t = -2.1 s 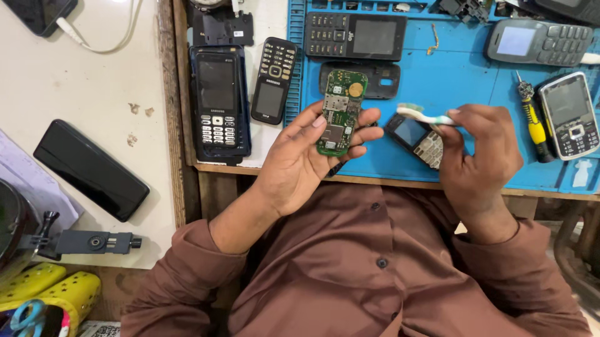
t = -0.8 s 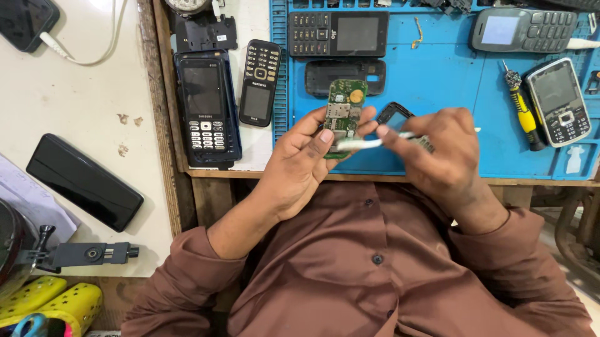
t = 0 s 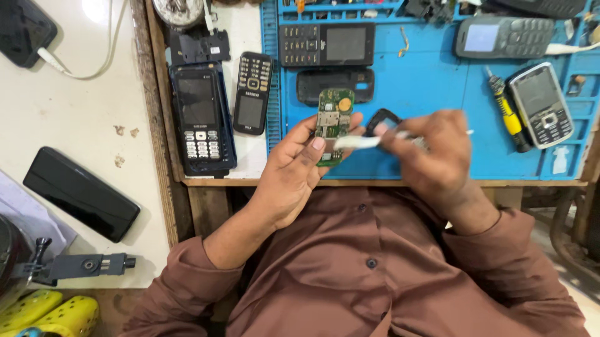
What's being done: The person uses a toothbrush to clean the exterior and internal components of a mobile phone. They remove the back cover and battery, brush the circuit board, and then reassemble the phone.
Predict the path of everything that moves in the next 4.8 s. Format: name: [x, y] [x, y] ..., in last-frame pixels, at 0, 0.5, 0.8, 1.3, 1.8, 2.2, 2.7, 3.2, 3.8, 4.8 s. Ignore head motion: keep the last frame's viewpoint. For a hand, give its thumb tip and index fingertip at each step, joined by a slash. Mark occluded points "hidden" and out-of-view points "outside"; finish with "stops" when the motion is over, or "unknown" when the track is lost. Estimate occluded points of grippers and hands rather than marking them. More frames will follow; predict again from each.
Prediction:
green phone circuit board: [334, 126] [334, 131] [338, 134] [347, 143] [346, 148] [340, 144] [336, 142] [334, 142] [334, 141] [339, 146]
white and green toothbrush: [403, 139] [410, 130] [409, 129] [400, 140] [415, 128] [413, 126] [418, 123] [411, 130] [419, 126] [433, 121]
left hand: [320, 137]/[340, 114] [323, 139]/[344, 117] [328, 142]/[346, 121] [341, 151]/[356, 128] [339, 152]/[356, 133] [338, 152]/[351, 129] [331, 149]/[345, 125] [330, 148]/[343, 126] [328, 148]/[342, 125] [335, 151]/[349, 127]
right hand: [394, 137]/[374, 132] [400, 131]/[385, 119] [399, 126]/[389, 117] [400, 141]/[380, 129] [404, 128]/[391, 116] [402, 134]/[386, 120] [410, 131]/[389, 120] [402, 137]/[382, 128] [406, 128]/[388, 120] [421, 119]/[398, 113]

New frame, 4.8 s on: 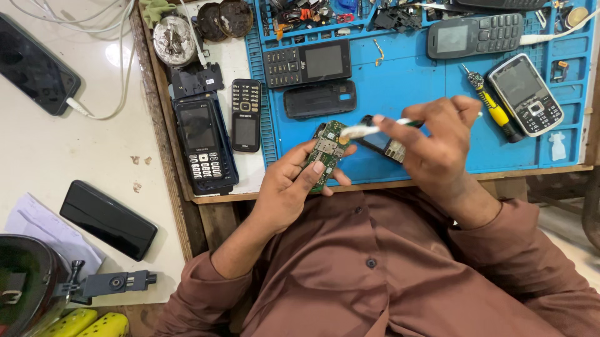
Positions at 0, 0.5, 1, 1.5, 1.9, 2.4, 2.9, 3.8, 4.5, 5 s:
green phone circuit board: [325, 155] [325, 156] [325, 155] [326, 154] [325, 154] [321, 154] [320, 149] [330, 154] [316, 146] [309, 142]
white and green toothbrush: [410, 124] [410, 121] [413, 120] [411, 120] [398, 128] [389, 136] [384, 142] [385, 142] [378, 149] [383, 145]
left hand: [321, 160]/[334, 137] [320, 162]/[335, 141] [319, 160]/[333, 137] [321, 161]/[334, 137] [323, 163]/[331, 136] [321, 160]/[326, 135] [320, 160]/[323, 131] [328, 172]/[332, 131] [317, 163]/[321, 126] [311, 158]/[314, 122]
right hand: [399, 123]/[376, 119] [397, 125]/[375, 121] [403, 122]/[377, 119] [399, 125]/[375, 120] [394, 129]/[368, 122] [384, 141]/[363, 132] [381, 144]/[359, 141] [369, 151]/[355, 147] [373, 152]/[356, 150] [375, 150]/[356, 148]

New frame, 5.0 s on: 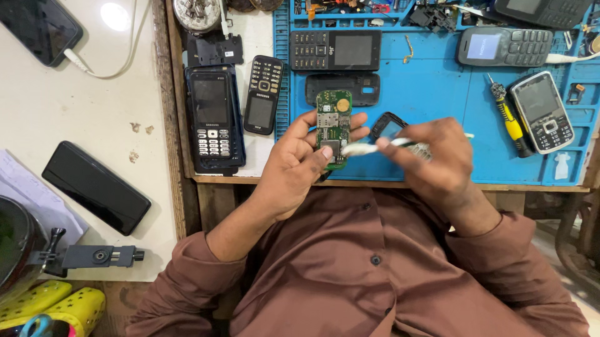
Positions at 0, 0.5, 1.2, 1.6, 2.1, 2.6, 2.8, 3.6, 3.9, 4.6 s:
green phone circuit board: [333, 129] [324, 120] [318, 121] [315, 115] [314, 112] stops
white and green toothbrush: [407, 142] [398, 152] [388, 150] [394, 144] [403, 142] [405, 134] [410, 133] [407, 130] [404, 133] [418, 125]
left hand: [334, 146]/[340, 110] [316, 132]/[325, 101] [317, 133]/[318, 101] [314, 127]/[323, 91] [316, 123]/[322, 90] [316, 116]/[310, 98] [315, 117]/[313, 99] [317, 114]/[318, 101] [317, 114]/[317, 100] [319, 118]/[320, 105]
right hand: [396, 146]/[380, 141] [383, 158]/[367, 154] [374, 160]/[356, 155] [382, 162]/[359, 148] [394, 153]/[373, 143] [401, 143]/[380, 132] [406, 140]/[384, 128] [398, 135]/[383, 123] [401, 137]/[382, 128] [404, 133]/[390, 123]

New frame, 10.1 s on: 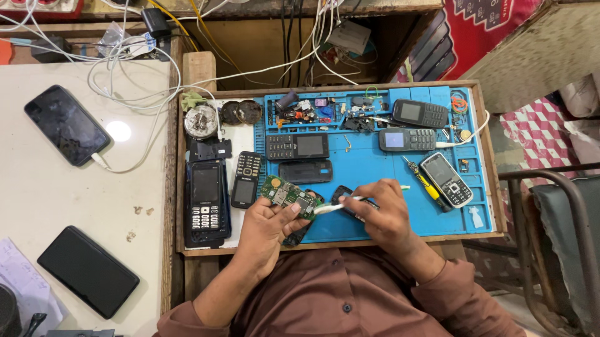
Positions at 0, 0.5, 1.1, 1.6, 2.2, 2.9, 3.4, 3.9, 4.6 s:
white and green toothbrush: [361, 198] [360, 199] [359, 200] [361, 197] [362, 198] [354, 206] [352, 213] [354, 213] [364, 206]
right hand: [355, 206]/[341, 200] [356, 207]/[340, 200] [355, 209]/[338, 203] [357, 205]/[341, 198] [358, 206]/[342, 198] [351, 214]/[339, 209] [347, 215]/[336, 212] [349, 214]/[337, 212] [366, 208]/[347, 203]

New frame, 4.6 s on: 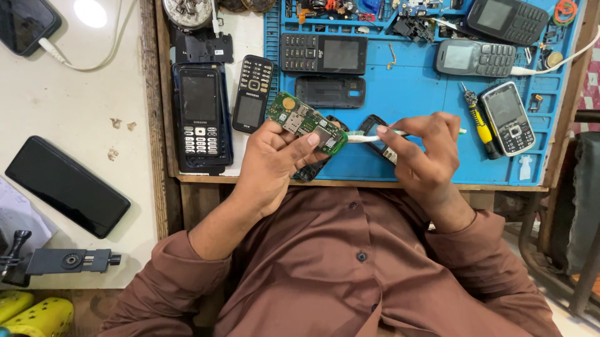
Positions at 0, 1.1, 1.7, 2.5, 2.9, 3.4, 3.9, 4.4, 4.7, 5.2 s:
green phone circuit board: [307, 123] [306, 124] [323, 139] [337, 147] [342, 158] [343, 156] [343, 156] [341, 154] [339, 167] [334, 151]
white and green toothbrush: [403, 134] [394, 140] [395, 137] [395, 139] [400, 140] [390, 148] [390, 147] [395, 145] [403, 145] [400, 139]
left hand: [312, 134]/[307, 129] [313, 137]/[309, 130] [330, 152]/[335, 138] [338, 171]/[349, 144] [339, 178]/[355, 161] [339, 176]/[356, 156] [337, 178]/[354, 149] [338, 172]/[353, 149] [337, 179]/[354, 151] [336, 168]/[343, 135]
right hand: [403, 135]/[383, 128] [385, 141]/[369, 137] [386, 138]/[373, 134] [385, 141]/[371, 135] [382, 145]/[374, 138] [377, 150]/[371, 145] [374, 156]/[367, 147] [377, 152]/[372, 141] [392, 147]/[381, 140] [386, 145]/[375, 137]

